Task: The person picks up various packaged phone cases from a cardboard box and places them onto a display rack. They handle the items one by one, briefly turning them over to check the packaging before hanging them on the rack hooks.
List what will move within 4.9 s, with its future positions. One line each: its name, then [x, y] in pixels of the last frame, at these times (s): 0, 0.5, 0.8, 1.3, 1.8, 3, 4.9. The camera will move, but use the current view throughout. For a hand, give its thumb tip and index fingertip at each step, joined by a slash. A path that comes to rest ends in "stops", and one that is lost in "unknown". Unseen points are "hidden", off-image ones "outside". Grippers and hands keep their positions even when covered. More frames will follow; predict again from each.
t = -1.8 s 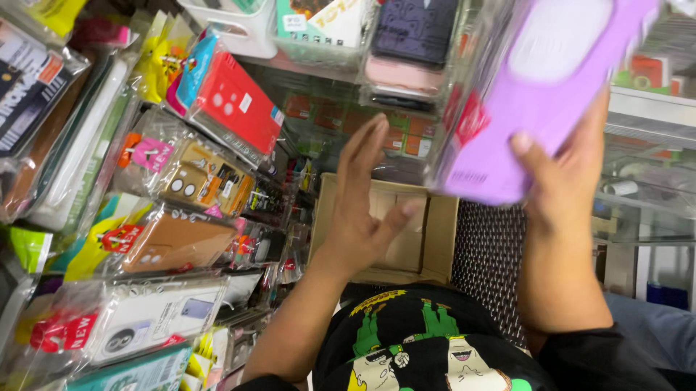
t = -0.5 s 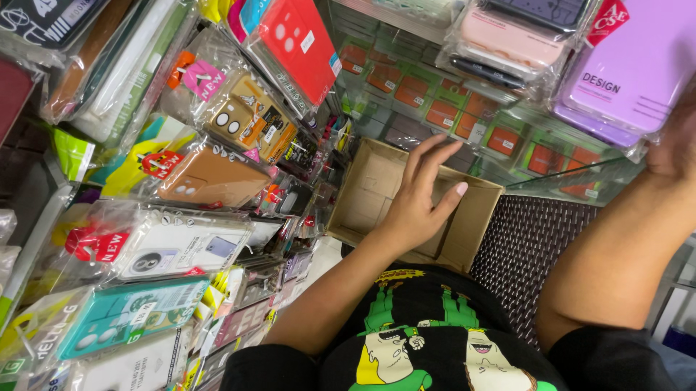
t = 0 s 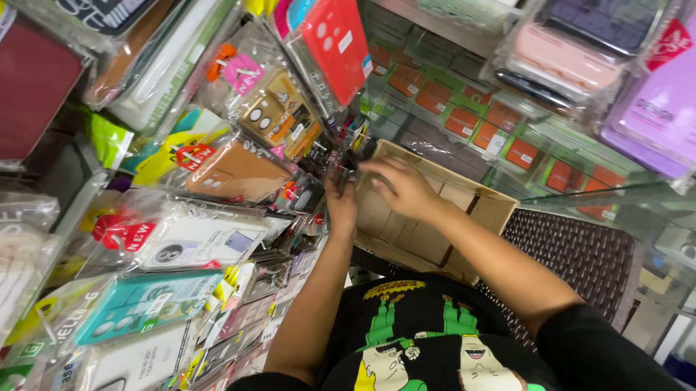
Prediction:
bundle of assorted packaged phone cases: hidden [316, 158] [312, 152] [316, 149] [322, 154] [405, 211] hidden
left hand: [351, 180]/[332, 163] [318, 167]/[299, 153] [313, 157]/[300, 144] [313, 146]/[304, 142] [339, 158]/[307, 157] [396, 216]/[375, 176] [531, 200]/[529, 129]
right hand: [371, 182]/[358, 164] [314, 137]/[309, 127] [307, 138]/[304, 127] [319, 141]/[316, 126] [340, 150]/[323, 127] [411, 239]/[431, 175] unknown

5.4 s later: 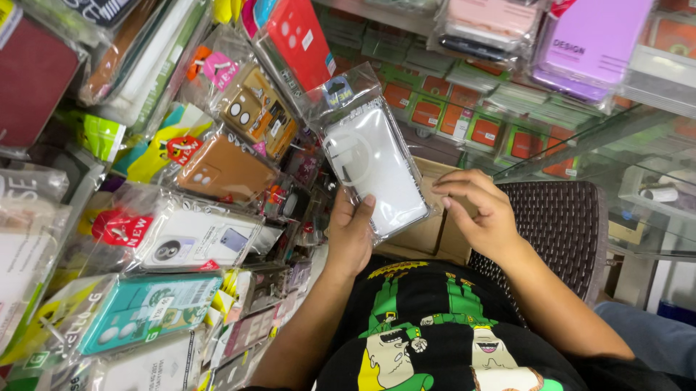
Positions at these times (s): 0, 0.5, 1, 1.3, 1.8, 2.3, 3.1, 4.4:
clear black-edged phone case with wrapper: [372, 163] [365, 163] [353, 159] [349, 162] [352, 156] [363, 160] [380, 175] [382, 181]
left hand: [371, 198]/[363, 171] [371, 198]/[357, 169] [368, 197]/[346, 165] [354, 189]/[338, 162] [352, 182]/[311, 152] [356, 182]/[335, 156] [338, 150]/[349, 145] [374, 187]/[371, 164]
right hand: [443, 200]/[436, 187] [426, 219]/[421, 198] [423, 222]/[420, 213] [427, 236]/[415, 229] [406, 217]/[406, 206] [404, 213]/[398, 208] [420, 238]/[410, 230] [406, 245]/[403, 229]

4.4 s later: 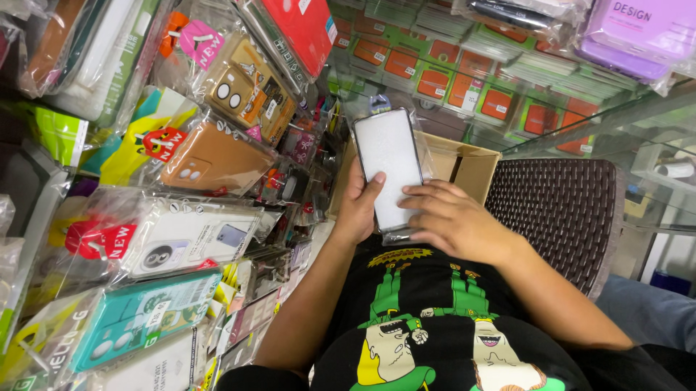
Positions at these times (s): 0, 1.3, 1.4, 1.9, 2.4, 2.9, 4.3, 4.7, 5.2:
clear black-edged phone case with wrapper: [389, 168] [381, 183] [370, 179] [360, 182] [373, 187] [368, 184] hidden hidden hidden
plain white insert sheet: [389, 168] [406, 200] [415, 189] [425, 194] [432, 209] stops
pink phone case with wrapper: hidden hidden hidden hidden hidden hidden outside outside [425, 50]
left hand: [381, 175]/[377, 150] [373, 180]/[376, 175] [365, 179]/[366, 174] [356, 175]/[351, 174] [368, 177]/[362, 171] [357, 207]/[348, 192] [456, 121]/[462, 109] [464, 115]/[472, 102] [416, 129]/[417, 91]
right hand: [417, 238]/[414, 221] [425, 190]/[438, 180] [440, 181]/[450, 167] [438, 182]/[433, 173] [385, 192]/[387, 176] [374, 190]/[381, 177] outside outside [451, 178]/[459, 172]

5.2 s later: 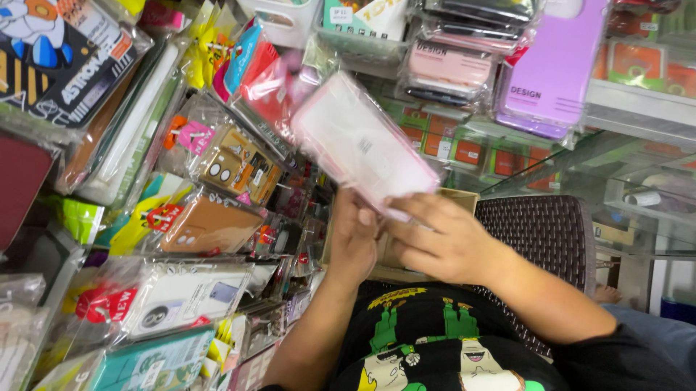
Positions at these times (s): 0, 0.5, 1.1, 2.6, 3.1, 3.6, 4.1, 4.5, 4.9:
pink phone case with wrapper: [364, 143] [365, 190] [352, 191] [352, 199] [358, 194] [366, 201] [355, 202] [354, 192] [352, 198]
left hand: [367, 203]/[367, 169] [364, 219]/[361, 193] [356, 217]/[351, 196] [356, 218]/[347, 198] [382, 233]/[337, 194] [389, 252]/[362, 197] [381, 246]/[355, 197] [372, 253]/[356, 199] [373, 255]/[355, 202]
right hand: [401, 242]/[404, 238] [422, 231]/[416, 211] [411, 239]/[407, 233] [410, 230]/[408, 224] [411, 230]/[409, 223] [421, 235]/[412, 236] [400, 241]/[394, 234] [411, 243]/[395, 233] [401, 239]/[402, 235]

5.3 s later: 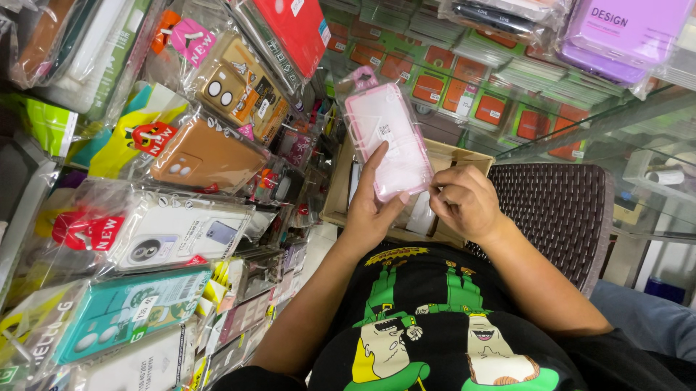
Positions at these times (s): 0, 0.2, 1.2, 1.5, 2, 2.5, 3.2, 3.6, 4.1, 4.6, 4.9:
pink phone case with wrapper: [388, 142] [389, 134] [382, 127] [379, 158] [395, 174] [410, 213] [389, 167] [397, 176] [403, 202] [402, 190] [383, 179]
white insert sheet with QR code: hidden hidden hidden hidden hidden hidden [393, 165] [401, 170] [406, 196] [404, 205] [434, 181]
left hand: [407, 196]/[386, 144] [409, 194]/[386, 142] [398, 184]/[354, 140] [324, 128]/[337, 113] [335, 109]/[348, 100] [331, 127]/[342, 118] [371, 167]/[378, 153] [384, 184]/[378, 151] [388, 189]/[389, 168] [391, 184]/[383, 163] [369, 173]/[365, 156]
right hand: [429, 186]/[445, 191] [430, 184]/[450, 193] [419, 193]/[412, 183] [424, 214]/[414, 206] [424, 232]/[417, 227] [440, 261]/[459, 256] [399, 229]/[399, 209] [401, 205]/[404, 137] [409, 206]/[415, 158] [415, 187]/[430, 168] [458, 158]/[463, 149]

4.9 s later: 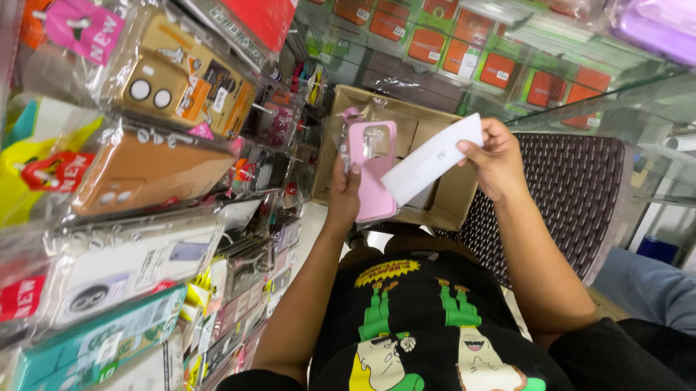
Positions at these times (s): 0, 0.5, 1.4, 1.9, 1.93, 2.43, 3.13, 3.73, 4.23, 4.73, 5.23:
pink phone case with wrapper: [373, 171] [365, 168] [378, 176] [361, 159] [361, 160] [355, 157] [374, 143] hidden hidden hidden hidden
white insert sheet with QR code: [433, 161] [423, 179] [427, 192] stops
dark phone case in teal-topped package: hidden hidden hidden hidden hidden hidden hidden outside [389, 93] [353, 132] [367, 135]
left hand: [357, 165]/[353, 144] [347, 158]/[343, 145] [348, 176]/[341, 164] [340, 200]/[338, 188] [339, 200]/[337, 188] [338, 198]/[339, 187] [394, 160]/[387, 145] [427, 139]/[439, 114] [347, 198]/[414, 113] [349, 166]/[364, 136] [364, 173]/[368, 145]
right hand: [457, 146]/[464, 136] [427, 146]/[436, 131] [385, 184]/[384, 166] [366, 169]/[378, 154] [367, 170]/[381, 154] [361, 164]/[370, 156] [557, 100]/[573, 87] outside [437, 266]/[413, 253] [446, 201]/[431, 177] [436, 197]/[438, 181]

